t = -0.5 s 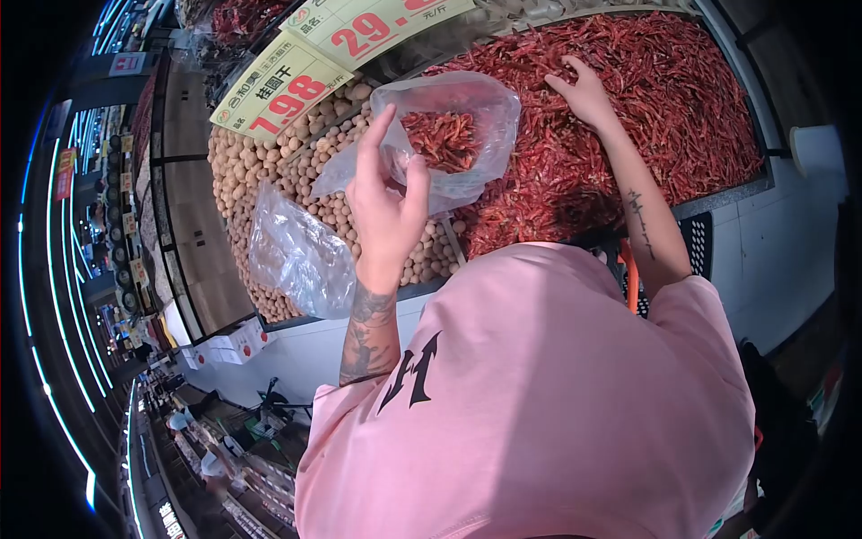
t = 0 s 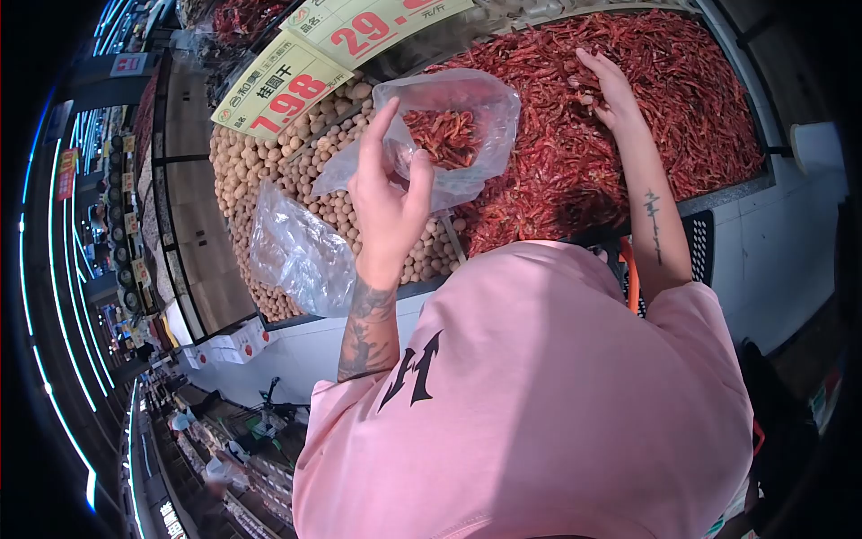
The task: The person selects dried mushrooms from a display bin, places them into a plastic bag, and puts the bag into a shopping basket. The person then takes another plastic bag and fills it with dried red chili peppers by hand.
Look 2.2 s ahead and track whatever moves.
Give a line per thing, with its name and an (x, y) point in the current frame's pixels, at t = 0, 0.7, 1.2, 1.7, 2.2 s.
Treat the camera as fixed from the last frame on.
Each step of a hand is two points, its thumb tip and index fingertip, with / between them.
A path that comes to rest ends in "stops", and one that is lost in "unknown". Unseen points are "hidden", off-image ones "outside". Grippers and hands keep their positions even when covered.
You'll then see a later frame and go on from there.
handful of dried red chilies: (587, 89) (458, 96) hidden hidden hidden
handful of dried red chilies: hidden hidden hidden (552, 77) (581, 95)
right hand: (579, 53)/(574, 55) (435, 98)/(439, 96) (527, 105)/(543, 66) (540, 84)/(548, 62) (570, 52)/(555, 63)

